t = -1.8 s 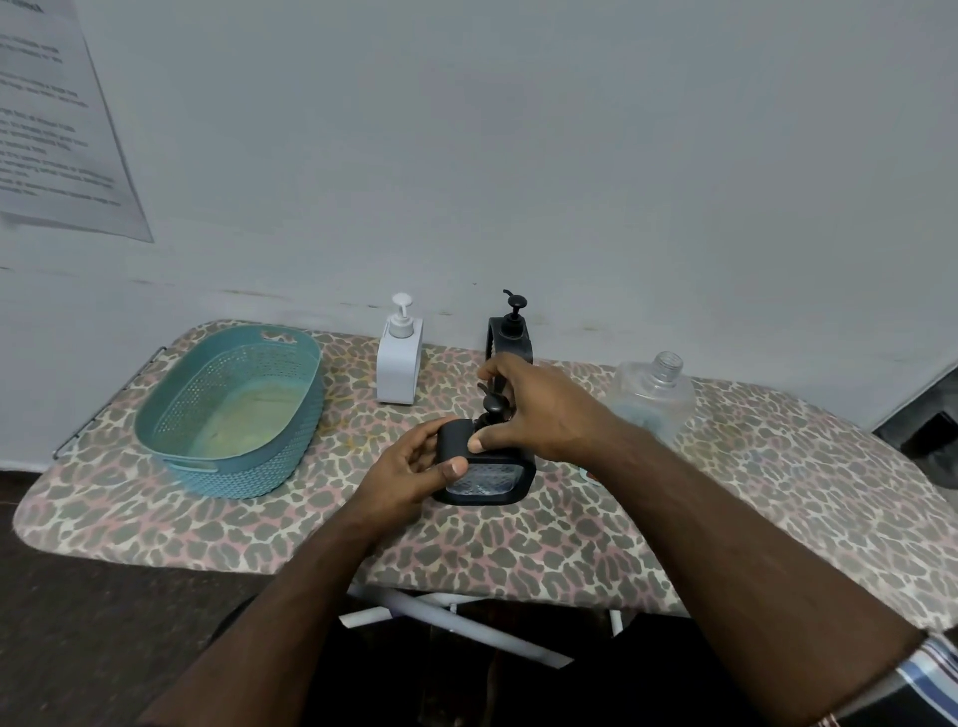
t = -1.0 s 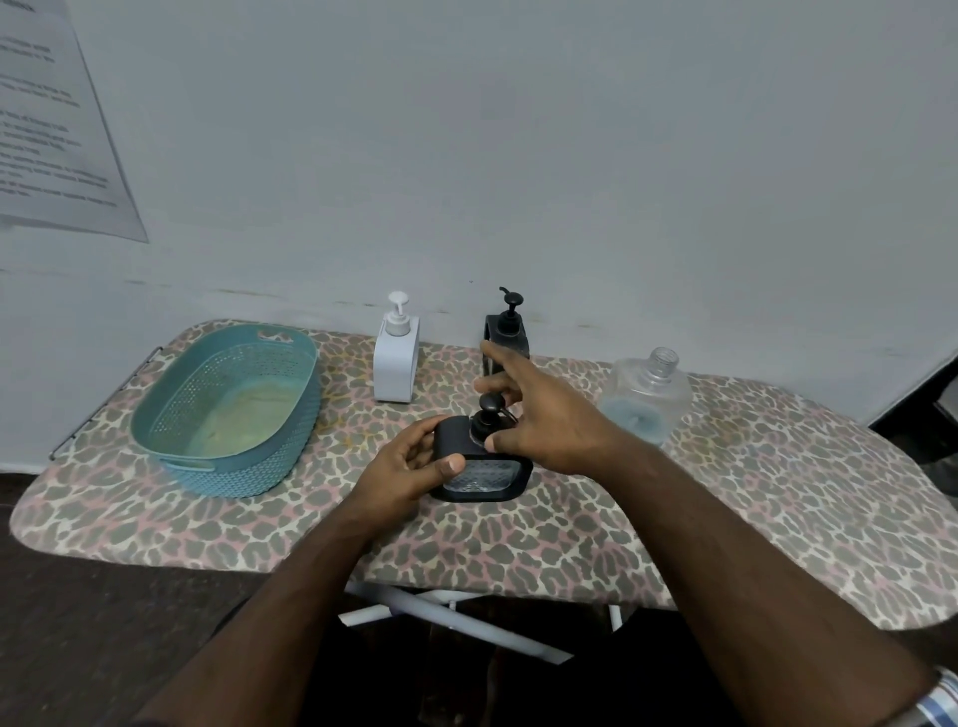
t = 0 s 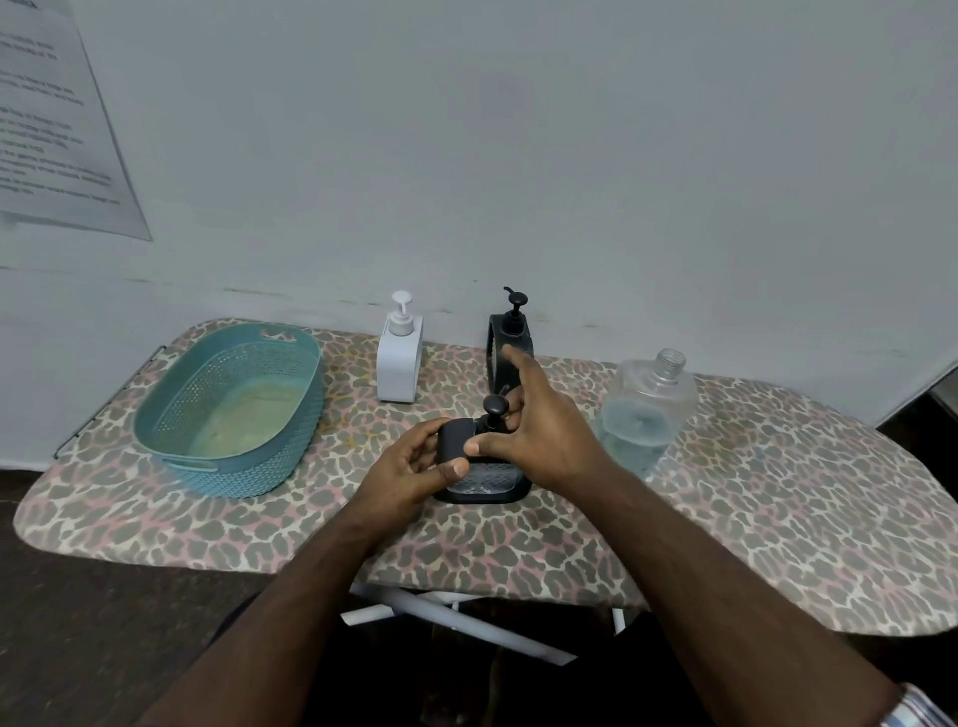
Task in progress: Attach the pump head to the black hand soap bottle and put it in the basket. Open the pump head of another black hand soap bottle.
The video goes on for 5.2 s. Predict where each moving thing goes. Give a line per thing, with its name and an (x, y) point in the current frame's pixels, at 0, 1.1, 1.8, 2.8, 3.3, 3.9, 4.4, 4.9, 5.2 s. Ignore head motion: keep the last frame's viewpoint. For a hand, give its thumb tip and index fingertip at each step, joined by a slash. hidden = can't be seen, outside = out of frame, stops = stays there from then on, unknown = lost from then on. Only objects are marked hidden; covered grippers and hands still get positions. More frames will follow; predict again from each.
black hand soap bottle: (484, 465) (484, 463) (410, 372) (259, 370) stops
black hand soap bottle: (509, 345) (509, 345) (509, 345) (509, 345) (509, 345) (509, 345) (507, 347) (484, 457) (486, 464)
black pump head: (515, 310) (515, 310) (515, 310) (515, 310) (515, 310) (515, 310) (516, 307) (489, 405) (493, 410)
left hand: (470, 463)/(462, 421) (465, 461)/(456, 421) (327, 354)/(321, 331) (212, 356)/(240, 345) (208, 362)/(232, 353) (390, 377)/(398, 355) (451, 397)/(455, 372) (469, 451)/(465, 403) (476, 462)/(463, 416)
right hand: (467, 443)/(505, 343) (485, 447)/(523, 355) (430, 376)/(444, 329) (262, 374)/(282, 349) (248, 379)/(280, 343) (426, 362)/(438, 357) (495, 347)/(535, 323) (505, 459)/(512, 406) (471, 432)/(487, 402)

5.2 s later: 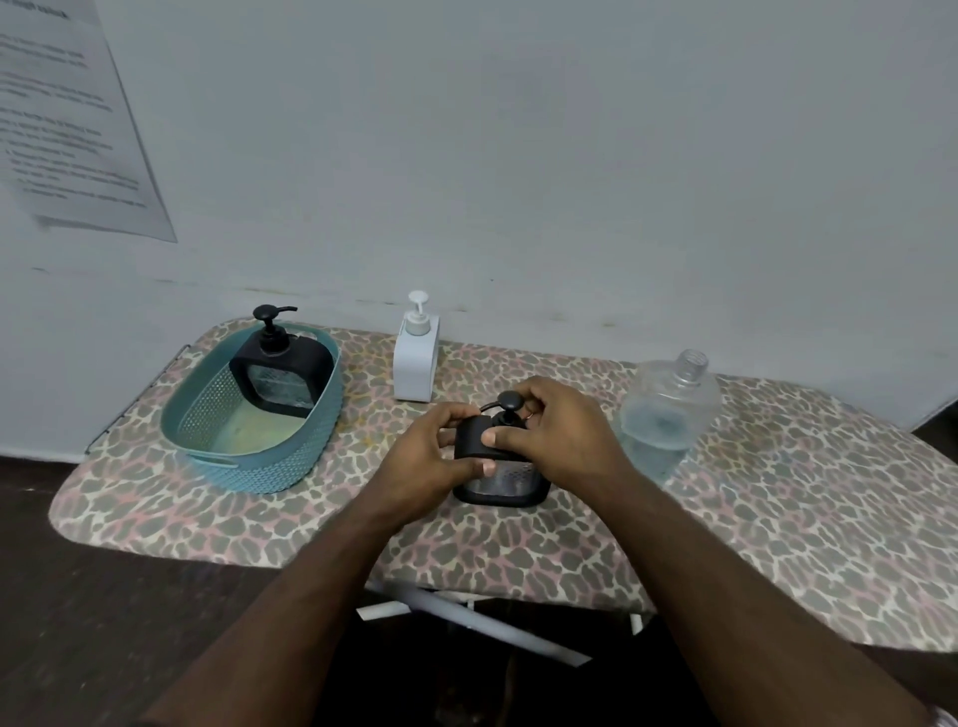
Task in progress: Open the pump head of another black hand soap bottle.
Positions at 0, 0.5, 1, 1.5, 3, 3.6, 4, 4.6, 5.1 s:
black hand soap bottle: (501, 466) (506, 464) (505, 465) (504, 466) (504, 465) (504, 464) (507, 463) (507, 462) (475, 441)
black pump head: (509, 412) (511, 412) (514, 412) (512, 414) (510, 413) (512, 411) (553, 363) (571, 359) (565, 408)
left hand: (492, 464)/(479, 418) (500, 465)/(486, 421) (499, 465)/(494, 416) (495, 465)/(494, 421) (490, 462)/(492, 412) (491, 462)/(490, 415) (488, 464)/(491, 416) (487, 465)/(489, 417) (462, 446)/(459, 398)
right hand: (486, 434)/(503, 404) (499, 430)/(505, 383) (496, 439)/(502, 398) (492, 441)/(505, 405) (495, 430)/(510, 357) (489, 434)/(505, 355) (532, 377)/(548, 304) (550, 370)/(560, 303) (548, 415)/(567, 406)

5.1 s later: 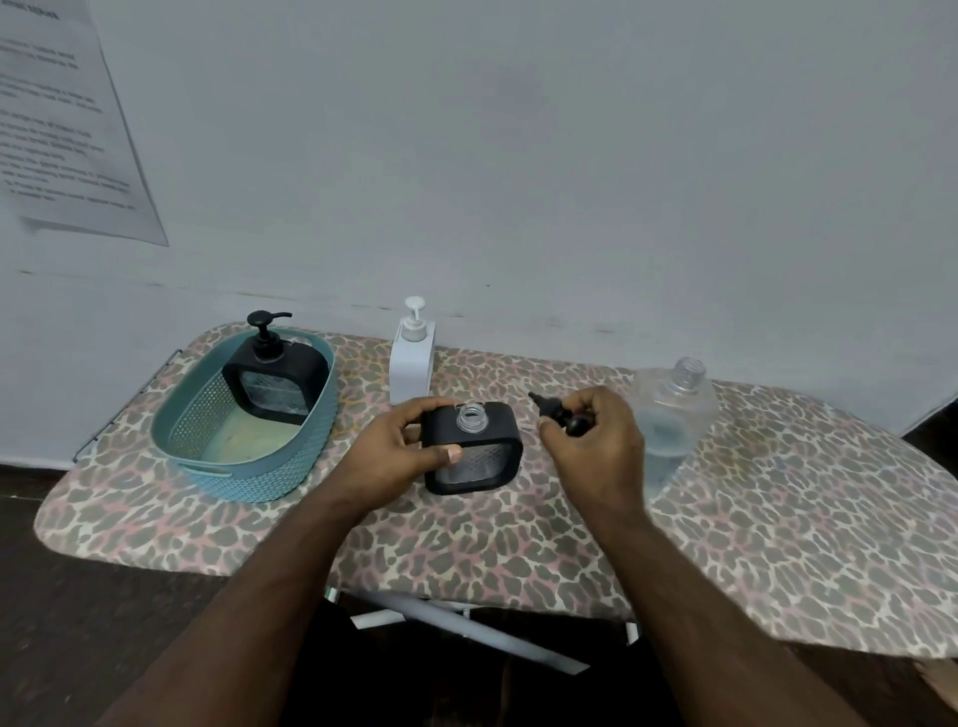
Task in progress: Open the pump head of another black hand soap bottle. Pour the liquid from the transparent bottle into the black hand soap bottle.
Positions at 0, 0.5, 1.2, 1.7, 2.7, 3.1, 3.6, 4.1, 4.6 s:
black hand soap bottle: (472, 448) (474, 450) (515, 478) stops
black pump head: (563, 415) (540, 458) (572, 491) stops
transparent plastic bottle: (665, 424) (665, 424) (701, 448) (671, 431) (645, 446) (644, 444) (639, 440) stops
left hand: (459, 454)/(457, 405) (462, 458)/(460, 406) (497, 480)/(499, 428) stops
right hand: (546, 422)/(565, 414) (530, 469)/(543, 460) (617, 455)/(716, 422) (593, 423)/(682, 365) (587, 454)/(591, 371) (588, 452)/(585, 370) stops

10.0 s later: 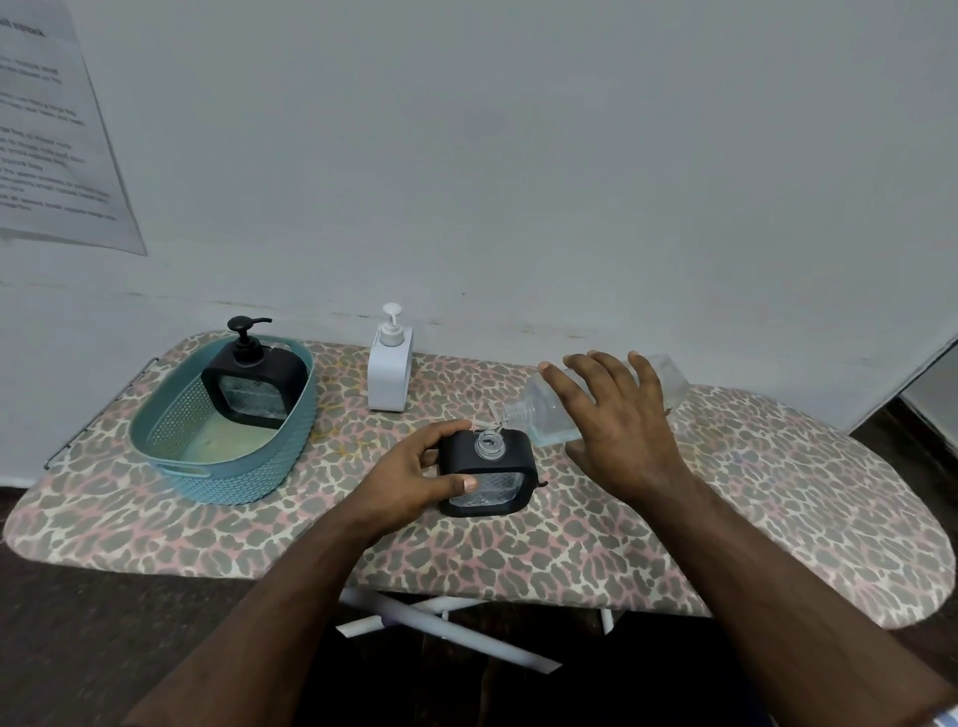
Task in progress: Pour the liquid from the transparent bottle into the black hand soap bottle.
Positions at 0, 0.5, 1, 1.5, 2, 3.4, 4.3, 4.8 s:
black hand soap bottle: (486, 472) (489, 460) (493, 423) (495, 413) (496, 412) (494, 414) (481, 421) (474, 440)
transparent plastic bottle: (593, 402) (590, 390) (610, 337) (610, 319) (610, 317) (612, 319) (598, 382) (596, 406)
left hand: (472, 481)/(470, 423) (475, 471)/(466, 423) (471, 422)/(469, 382) (470, 403)/(469, 365) (472, 402)/(471, 364) (472, 407)/(469, 367) (460, 419)/(458, 379) (454, 442)/(452, 403)
right hand: (574, 451)/(556, 363) (564, 435)/(560, 346) (576, 390)/(569, 295) (581, 371)/(560, 277) (585, 371)/(560, 276) (591, 371)/(563, 282) (563, 392)/(626, 326) (562, 412)/(622, 353)

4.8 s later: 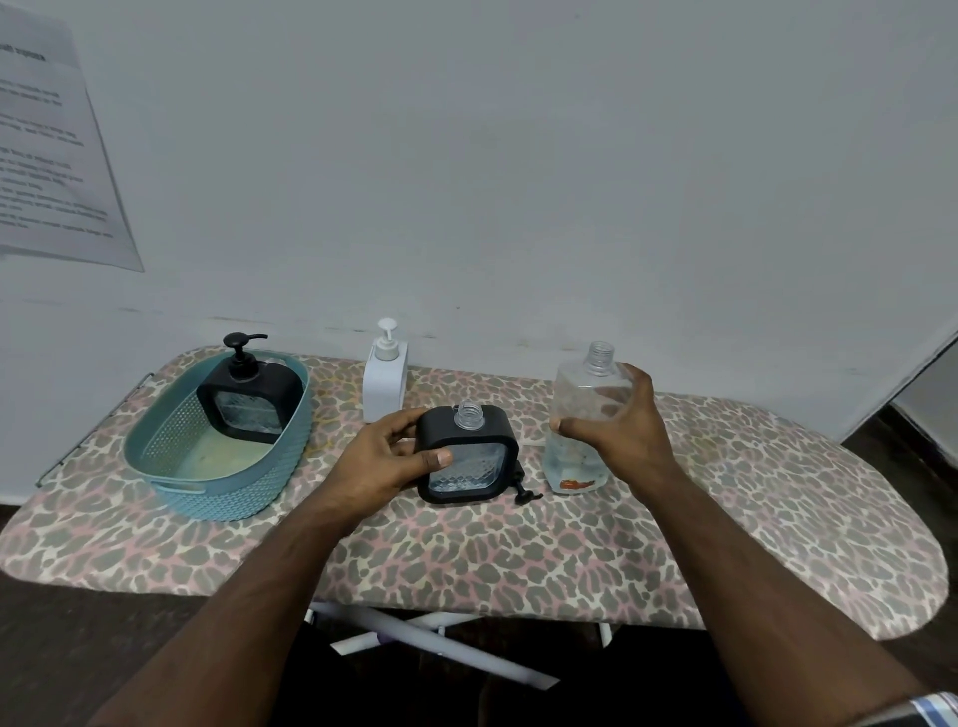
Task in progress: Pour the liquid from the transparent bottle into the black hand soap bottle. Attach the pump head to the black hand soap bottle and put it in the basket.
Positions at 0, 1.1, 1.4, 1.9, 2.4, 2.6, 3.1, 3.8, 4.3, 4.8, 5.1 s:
black hand soap bottle: (467, 454) (459, 477) (456, 475) (460, 480) (460, 480) (460, 480) (458, 479) stops
black pump head: (519, 484) (518, 491) (510, 492) (505, 401) (505, 389) (510, 359) (501, 373) (459, 427) stops
transparent plastic bottle: (587, 420) (608, 428) stops
left hand: (448, 456)/(446, 417) (437, 493)/(434, 442) (433, 492)/(434, 441) (420, 410)/(414, 369) (489, 411)/(496, 383) (488, 389)/(492, 365) (440, 490)/(431, 427) (441, 479)/(438, 435) stops
right hand: (555, 425)/(613, 366) (524, 461)/(515, 448) (516, 479)/(510, 455) (502, 417)/(516, 376) (491, 402)/(486, 323) (484, 387)/(495, 302) (492, 398)/(486, 322) (442, 460)/(449, 372) (443, 451)/(469, 357) (461, 456)/(472, 363) (455, 451)/(469, 370)

